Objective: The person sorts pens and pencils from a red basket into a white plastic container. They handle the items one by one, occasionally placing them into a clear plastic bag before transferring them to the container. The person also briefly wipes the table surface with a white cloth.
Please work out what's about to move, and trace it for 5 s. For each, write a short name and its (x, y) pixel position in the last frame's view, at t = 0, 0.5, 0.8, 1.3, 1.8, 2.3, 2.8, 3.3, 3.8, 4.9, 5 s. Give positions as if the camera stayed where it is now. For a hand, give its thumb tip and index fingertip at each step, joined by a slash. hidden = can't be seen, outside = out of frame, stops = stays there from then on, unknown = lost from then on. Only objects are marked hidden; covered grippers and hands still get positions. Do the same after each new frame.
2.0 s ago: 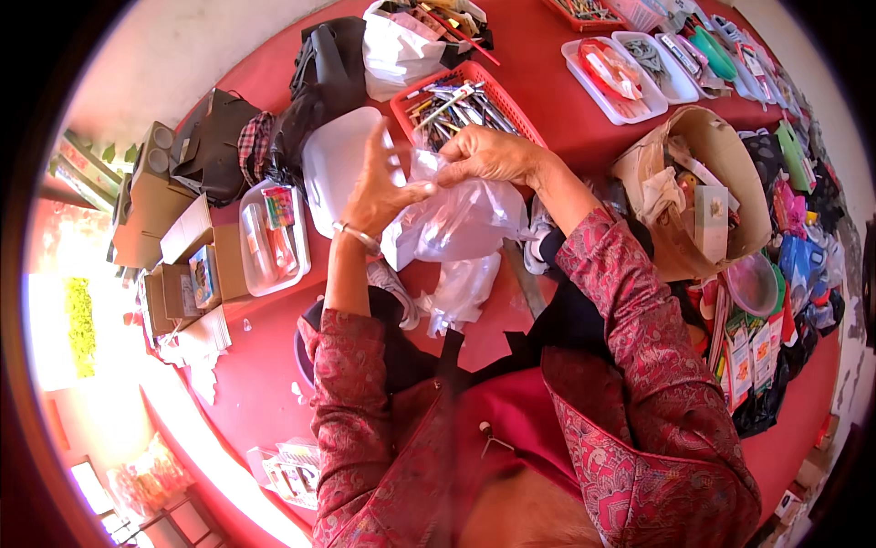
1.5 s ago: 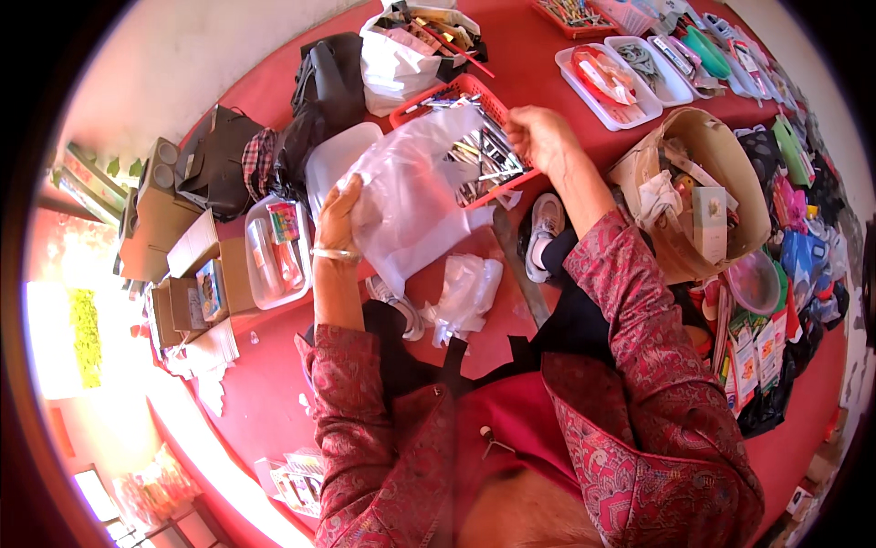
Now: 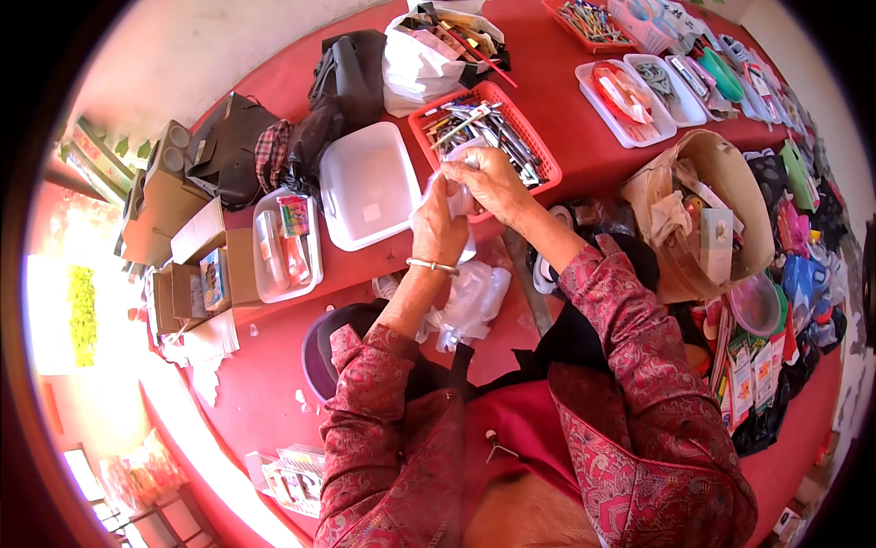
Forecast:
clear plastic bag: (458, 192) (464, 212) (474, 207) (483, 250) (434, 209) (468, 233) (480, 220) (453, 221) (455, 228) (480, 214) (479, 212)
left hand: (466, 211)/(448, 171) (434, 208)/(440, 194) (444, 201)/(457, 199) (458, 221)/(462, 223) (412, 187)/(428, 171) (419, 215)/(445, 204) (420, 190)/(422, 187) (368, 170)/(394, 198) (368, 179)/(366, 174) (461, 205)/(465, 220) (459, 203)/(464, 218)
right hand: (449, 162)/(452, 174) (514, 110)/(513, 127) (504, 121)/(489, 115) (509, 122)/(507, 137) (509, 235)/(509, 228) (493, 204)/(474, 160) (494, 169)/(489, 168) (560, 109)/(550, 117) (469, 211)/(471, 213) (468, 174)/(472, 186) (473, 166)/(478, 182)

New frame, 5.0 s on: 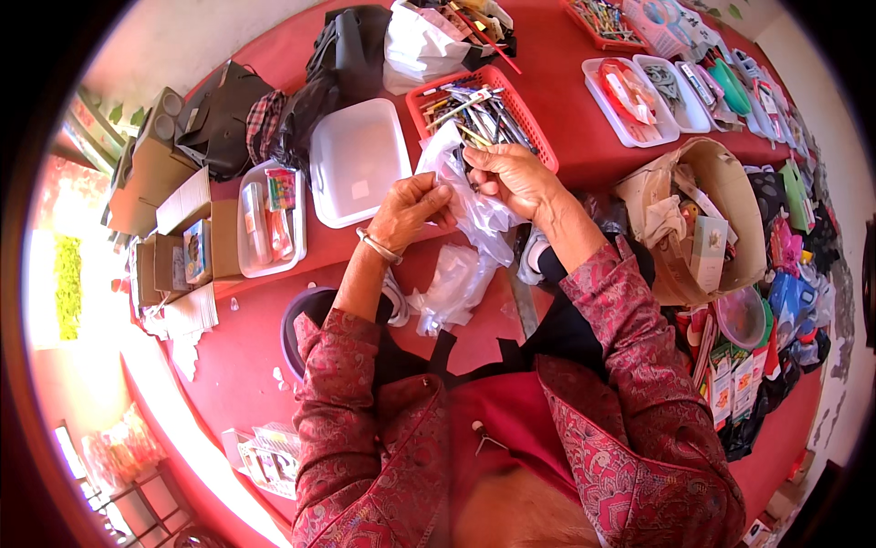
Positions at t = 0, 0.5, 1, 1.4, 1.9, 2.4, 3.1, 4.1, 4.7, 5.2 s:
clear plastic bag: (469, 199) (462, 173) (497, 160) (513, 174) (490, 136) (497, 171) (477, 199) (446, 182) (474, 237) (482, 241)
left hand: (449, 188)/(453, 203) (415, 187)/(409, 193) (435, 193)/(411, 167) (448, 167)/(440, 133) (391, 175)/(404, 150) (397, 218)/(388, 214) (441, 207)/(402, 188) (389, 195)/(373, 211) (437, 257)/(426, 259) (456, 269)/(450, 272)
right hand: (468, 150)/(471, 167) (500, 135)/(504, 137) (521, 108)/(518, 109) (465, 154)/(470, 148) (550, 116)/(557, 98) (510, 155)/(502, 128) (494, 157)/(497, 152) (502, 138)/(495, 143) (519, 223)/(528, 216) (535, 234)/(530, 233)

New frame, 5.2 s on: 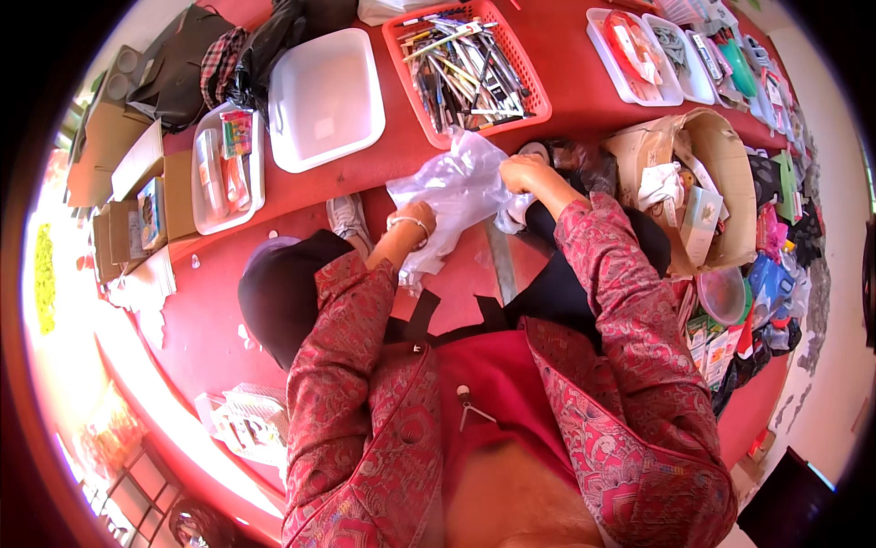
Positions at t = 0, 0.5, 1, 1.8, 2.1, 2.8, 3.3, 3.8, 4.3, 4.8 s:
clear plastic bag: (458, 185) (474, 192) (484, 210) (484, 197) (488, 199) (472, 198) stops
slim black calligraphy brush: hidden hidden hidden hidden hidden hidden hidden hidden (499, 92) (472, 74)
left hand: (429, 215)/(421, 217) (450, 226)/(436, 229) (459, 249)/(443, 252) (473, 231)/(447, 212) (456, 226)/(446, 196) (346, 64)/(423, 34) (377, 95)/(384, 95) (366, 78)/(376, 74) (377, 78)/(387, 70) (396, 89)/(408, 82)
right hand: (519, 182)/(513, 180) (522, 165)/(519, 164) (523, 176)/(521, 178) (520, 171)/(526, 170) (540, 161)/(540, 156) (375, 107)/(355, 62) (487, 62)/(486, 61) (516, 68)/(518, 69) (539, 83)/(535, 74) (510, 56)/(521, 67)

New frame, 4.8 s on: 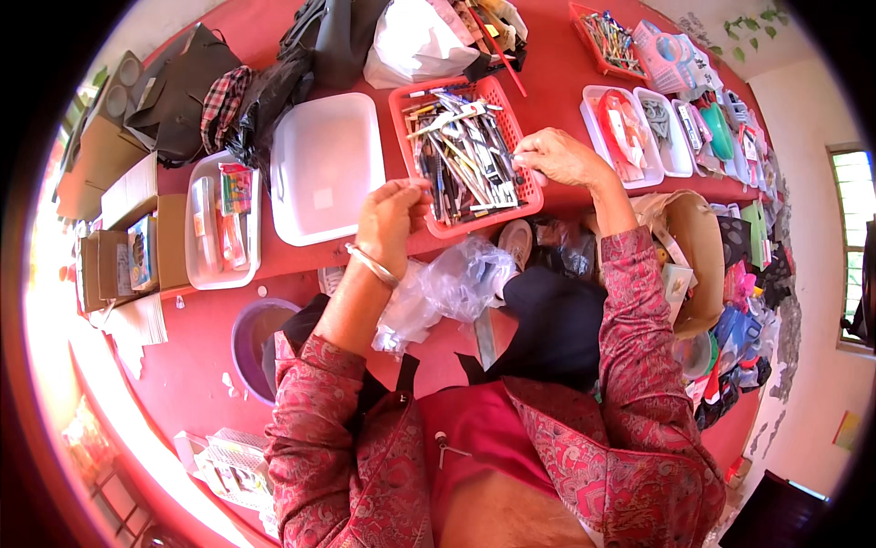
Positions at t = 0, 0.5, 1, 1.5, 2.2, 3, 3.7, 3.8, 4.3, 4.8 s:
slim black calligraphy brush: (482, 173) (468, 192) (409, 177) (392, 192) (428, 191) (377, 186) (343, 189) (341, 189) (341, 187) (337, 193)
calligraphy brush with white label: hidden hidden hidden (472, 152) (443, 214) (384, 191) (347, 187) (344, 187) (345, 186) (342, 193)
left hand: (415, 192)/(425, 184) (459, 221)/(459, 229) (426, 198)/(440, 195) (410, 192)/(425, 190) (441, 202)/(466, 209) (396, 177)/(422, 172) (355, 175)/(371, 174) (354, 177)/(370, 177) (355, 173)/(370, 175) (352, 181)/(366, 183)
right hand: (520, 161)/(527, 169) (505, 146)/(501, 151) (505, 203)/(505, 202) (495, 154)/(480, 142) (439, 187)/(454, 201) (418, 225)/(400, 210) (437, 192)/(456, 183) (437, 193)/(452, 186) (444, 195)/(464, 188) (445, 196)/(467, 183)

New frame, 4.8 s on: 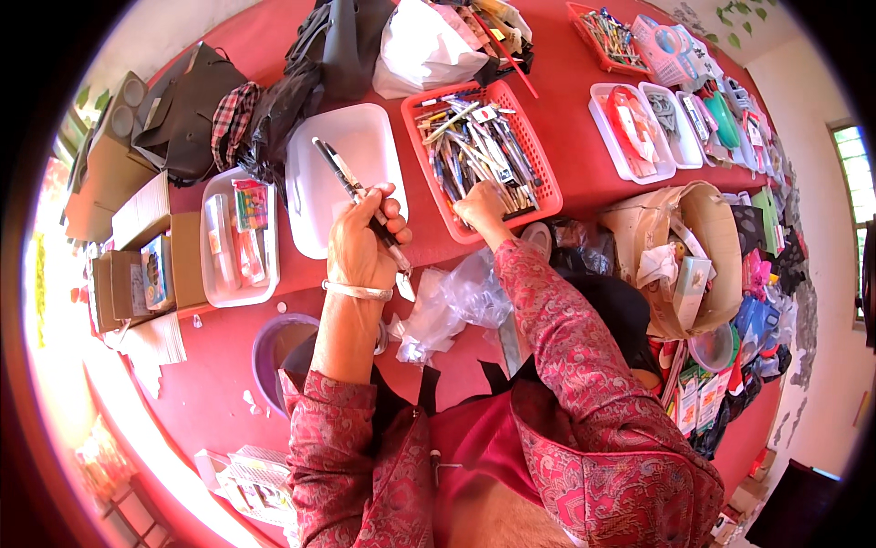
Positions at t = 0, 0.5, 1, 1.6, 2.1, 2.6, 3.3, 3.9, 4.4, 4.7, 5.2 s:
slim black calligraphy brush: (360, 203) (367, 198) (373, 198) (388, 191) (390, 196) (373, 197) (369, 191) (459, 222) (461, 217) (447, 220) (400, 213)
calligraphy brush with white label: (365, 203) (372, 198) (377, 196) (392, 189) (396, 196) (381, 196) (377, 189) (471, 221) (473, 216) (454, 220) (407, 213)
thick black pen with gold band: hidden hidden hidden hidden hidden hidden (473, 166) (498, 221) (490, 216) (461, 219) (415, 203)
left hand: (374, 190)/(389, 191) (383, 189)/(398, 187) (389, 186)/(403, 185) (405, 182)/(420, 181) (410, 184)/(423, 179) (392, 179)/(405, 180) (392, 187)/(405, 180) (479, 240)/(506, 231) (483, 243)/(515, 233) (462, 224)/(492, 228) (408, 193)/(449, 171)
right hand: (463, 203)/(484, 190) (479, 189)/(483, 184) (519, 166)/(516, 162) (517, 170)/(522, 169) (541, 154)/(543, 160) (494, 194)/(512, 184) (521, 154)/(523, 165) (516, 133)/(516, 165) (489, 170)/(498, 173) (441, 185)/(449, 196) (505, 184)/(521, 179)

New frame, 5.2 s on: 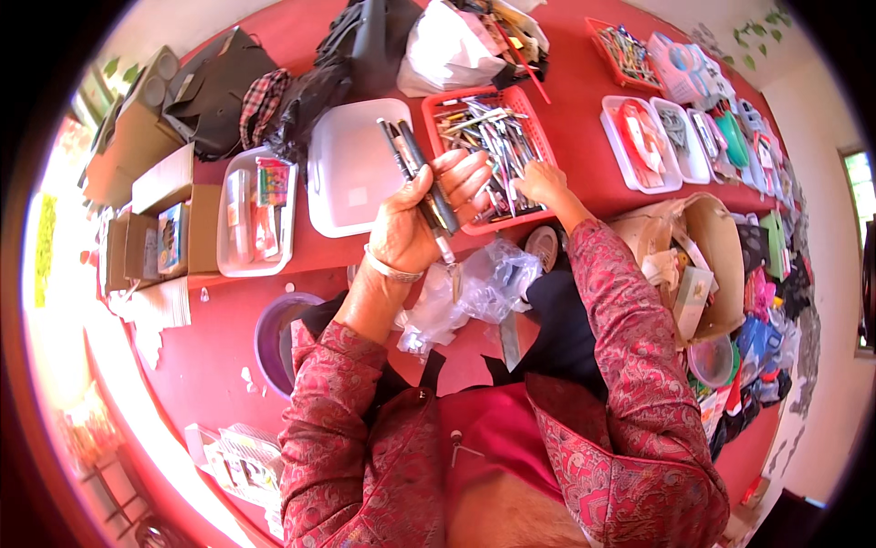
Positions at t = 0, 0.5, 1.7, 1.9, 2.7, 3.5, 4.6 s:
slim black calligraphy brush: (413, 185) (401, 189) (389, 173) (397, 170) (411, 185) (444, 183) (380, 190)
calligraphy brush with white label: (420, 185) (408, 190) (395, 171) (403, 169) (418, 185) (453, 184) (388, 189)
thick black pen with gold band: (428, 177) (410, 181) (401, 165) (410, 166) (424, 177) (457, 189) (392, 186)
dark brush with pale pink end: hidden hidden (440, 163) (425, 167) (436, 187) (472, 203) (400, 184)
slim pink pen: hidden hidden (474, 194) (466, 200) (489, 154) (472, 178) (397, 189)
left hand: (422, 166)/(461, 152) (425, 175)/(440, 163) (410, 147)/(430, 151) (428, 154)/(440, 162) (433, 166)/(445, 181) (470, 193)/(488, 197) (403, 158)/(410, 174)
right hand: (515, 182)/(530, 178) (503, 183)/(503, 187) (465, 209)/(469, 207) (454, 209)/(464, 213) (486, 165)/(490, 173) (480, 156)/(464, 175) (494, 189)/(501, 184)

